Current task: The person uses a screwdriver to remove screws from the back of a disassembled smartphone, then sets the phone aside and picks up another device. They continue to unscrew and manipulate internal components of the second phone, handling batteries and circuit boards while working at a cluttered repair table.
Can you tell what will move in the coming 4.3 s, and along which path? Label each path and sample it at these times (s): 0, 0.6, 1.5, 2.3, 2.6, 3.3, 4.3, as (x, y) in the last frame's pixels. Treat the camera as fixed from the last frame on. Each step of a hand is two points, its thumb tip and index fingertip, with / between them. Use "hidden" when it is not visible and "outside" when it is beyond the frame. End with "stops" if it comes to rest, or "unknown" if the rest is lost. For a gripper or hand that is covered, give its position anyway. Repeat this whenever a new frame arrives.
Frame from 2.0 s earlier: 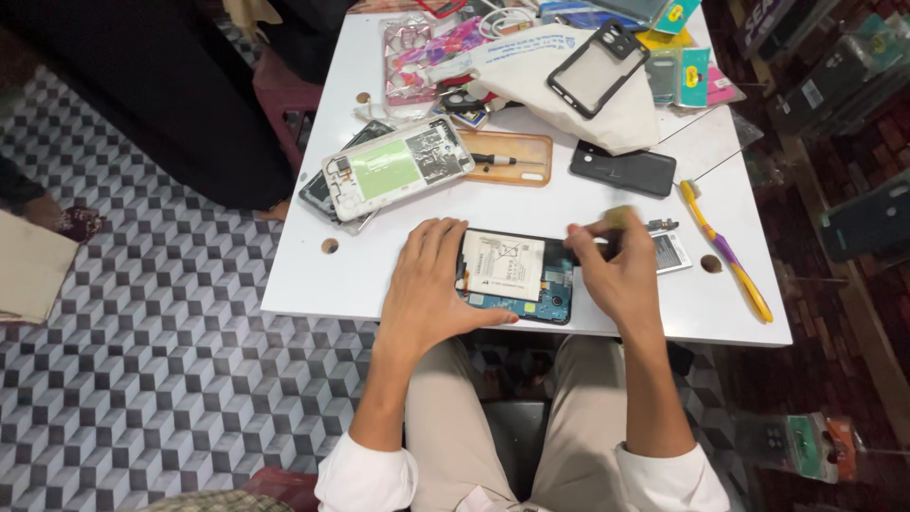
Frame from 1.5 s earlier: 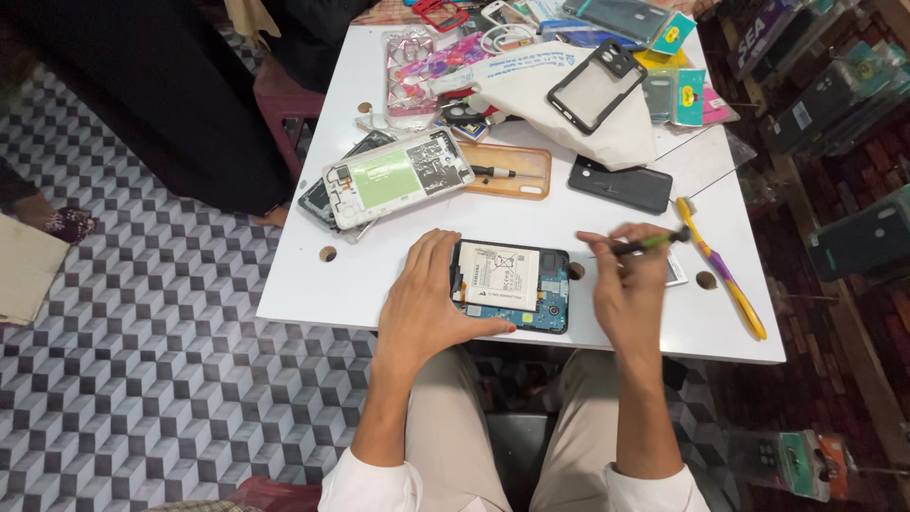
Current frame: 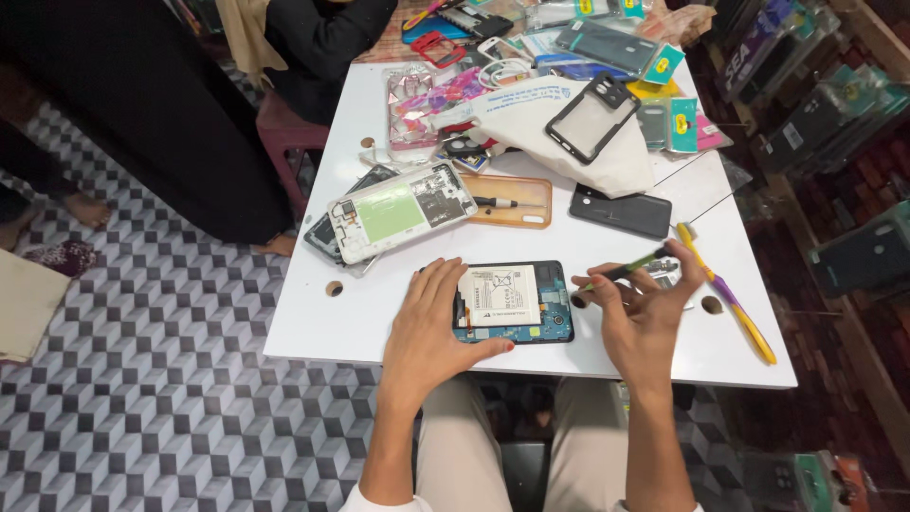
left hand: (508, 347)/(458, 264) (507, 346)/(461, 269) (508, 346)/(466, 277) (511, 369)/(462, 270) (509, 365)/(465, 274) (508, 356)/(471, 279) (460, 372)/(444, 335)
right hand: (601, 277)/(664, 239) (591, 286)/(645, 240) (593, 288)/(645, 242) (598, 286)/(648, 237) (598, 287)/(648, 239) (599, 283)/(654, 234) (601, 283)/(658, 235)

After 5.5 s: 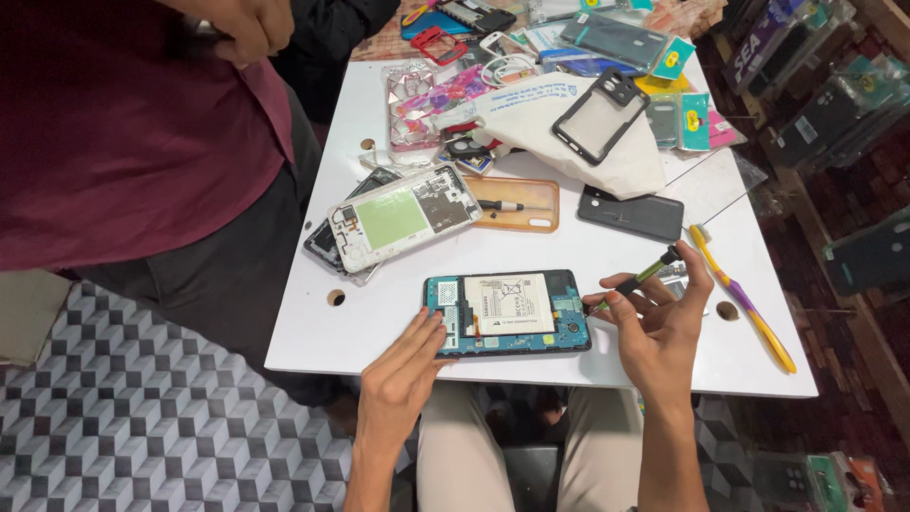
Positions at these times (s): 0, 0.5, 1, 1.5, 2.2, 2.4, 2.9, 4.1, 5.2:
opened tablet with blue circuit board and white battery: (506, 313) (506, 313) (496, 311) (444, 226) (444, 321) (458, 325) (474, 326) hidden hidden
green and black screwdriver: (636, 280) (637, 283) (661, 282) (661, 286) (457, 231) (460, 203) (589, 215) (537, 302) (577, 395)
white tablet back cover: (404, 215) (404, 215) (404, 215) (404, 215) (403, 222) (393, 204) (509, 295) (483, 340) (485, 383)
left hand: (444, 357)/(441, 326) (438, 355)/(437, 326) (409, 338)/(427, 315) (355, 262)/(370, 245) (360, 354)/(374, 339) (383, 359)/(394, 343) (405, 362)/(416, 335) (445, 388)/(437, 277) (446, 416)/(404, 304)
right hand: (612, 294)/(675, 244) (612, 296)/(677, 246) (637, 293)/(729, 257) (637, 300)/(721, 261) (473, 226)/(457, 214) (480, 191)/(466, 177) (564, 233)/(555, 231) (511, 347)/(525, 287) (545, 402)/(541, 404)

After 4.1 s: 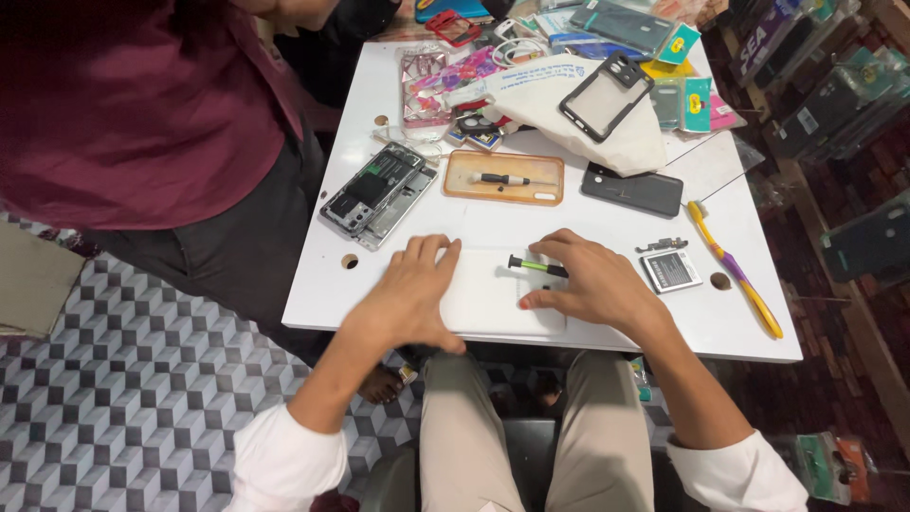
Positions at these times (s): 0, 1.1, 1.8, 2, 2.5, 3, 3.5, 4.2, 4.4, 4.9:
green and black screwdriver: (547, 267) (585, 358) (620, 274) (635, 279) (639, 280) (641, 280) (639, 288) (634, 283) (640, 281) (676, 273)
white tablet back cover: (498, 290) (497, 334) (447, 199) (383, 161) (382, 171) (392, 165) stops
black smartphone with exposed battery: outside outside outside outside outside outside (478, 73) (471, 62) (471, 25) (521, 276)
left hand: (458, 348)/(451, 243) (460, 368)/(421, 263) (366, 181)/(385, 188) (312, 165)/(333, 171) (329, 176)/(328, 200) (366, 141)/(337, 111) (464, 68)/(501, 57) (440, 87)/(484, 32) (457, 71)/outside (515, 317)/(526, 240)
right hand: (522, 309)/(536, 254) (553, 364)/(550, 368) (598, 275)/(585, 254) (604, 274)/(591, 258) (606, 274)/(597, 261) (603, 279)/(597, 263) (597, 288)/(590, 274) (594, 287)/(588, 271) (601, 282)/(594, 269) (680, 269)/(657, 266)

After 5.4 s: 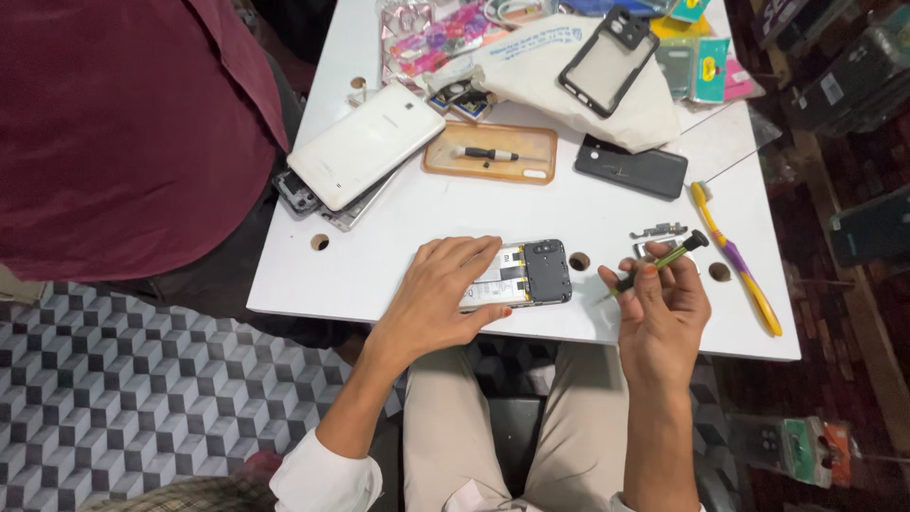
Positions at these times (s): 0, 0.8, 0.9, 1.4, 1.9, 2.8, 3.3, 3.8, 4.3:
green and black screwdriver: (650, 266) (685, 273) (692, 276) (588, 330) (500, 357) (647, 191) (612, 228) (601, 226) (574, 231)
translucent orange phone case: (489, 152) (489, 152) (489, 152) (497, 154) (469, 171) (440, 204) stops
left hand: (505, 313)/(496, 243) (369, 291)/(387, 227) (405, 286)/(397, 228) (438, 198)/(454, 169) (428, 215)/(445, 206) (461, 318)/(422, 252) (457, 317)/(424, 242) (458, 322)/(426, 246) (455, 315)/(426, 245)
right hand: (648, 266)/(649, 251) (647, 271)/(735, 261) (647, 276)/(739, 272) (601, 363)/(590, 324) (564, 415)/(546, 356) (595, 227)/(742, 72) (584, 238)/(653, 196) (576, 241)/(633, 199) (550, 257)/(600, 199)

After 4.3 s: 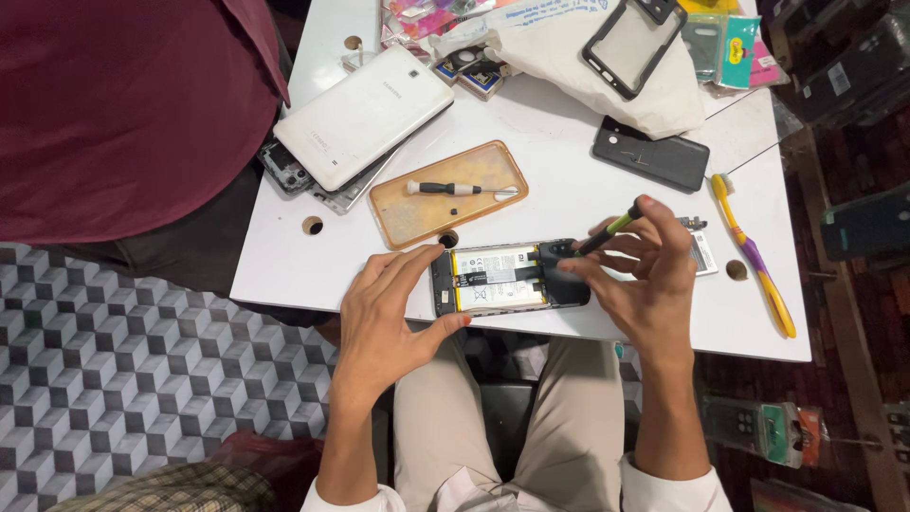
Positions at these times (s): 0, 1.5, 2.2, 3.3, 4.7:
left hand: (466, 322)/(436, 245) (463, 326)/(439, 254) (462, 328)/(437, 261) (569, 308)/(525, 224) (569, 314)/(534, 236)
right hand: (570, 261)/(637, 203) (568, 257)/(608, 196) (586, 258)/(614, 199) (603, 255)/(629, 191) (566, 257)/(606, 190)

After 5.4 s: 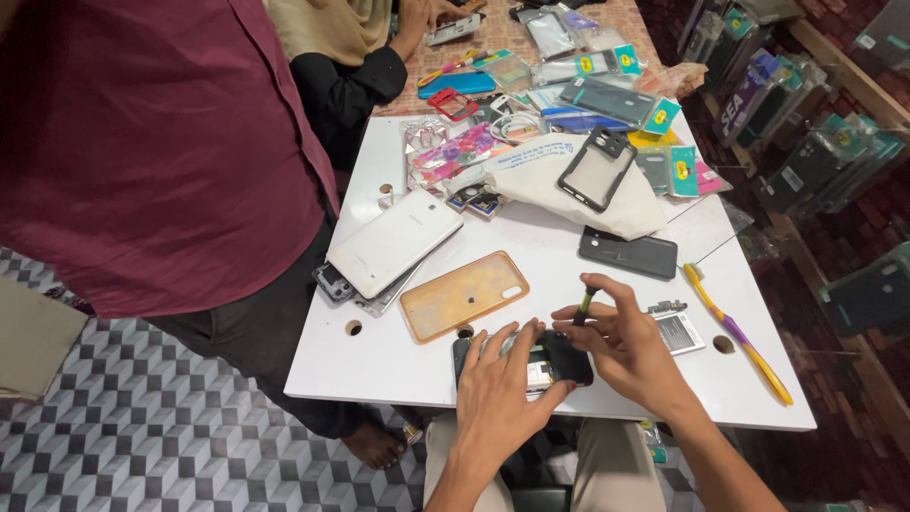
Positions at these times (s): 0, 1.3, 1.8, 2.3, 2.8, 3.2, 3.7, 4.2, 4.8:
left hand: (570, 388)/(532, 323) (565, 380)/(532, 314) (565, 386)/(549, 315) (563, 386)/(550, 314) (564, 389)/(565, 310) (563, 394)/(542, 299) (560, 393)/(534, 295) (564, 385)/(544, 298) (564, 402)/(543, 298)
right hand: (579, 336)/(585, 280) (570, 338)/(591, 280) (579, 337)/(613, 284) (567, 340)/(594, 286) (575, 334)/(605, 274) (564, 344)/(595, 286) (559, 338)/(576, 283) (562, 338)/(573, 282) (569, 351)/(585, 288)

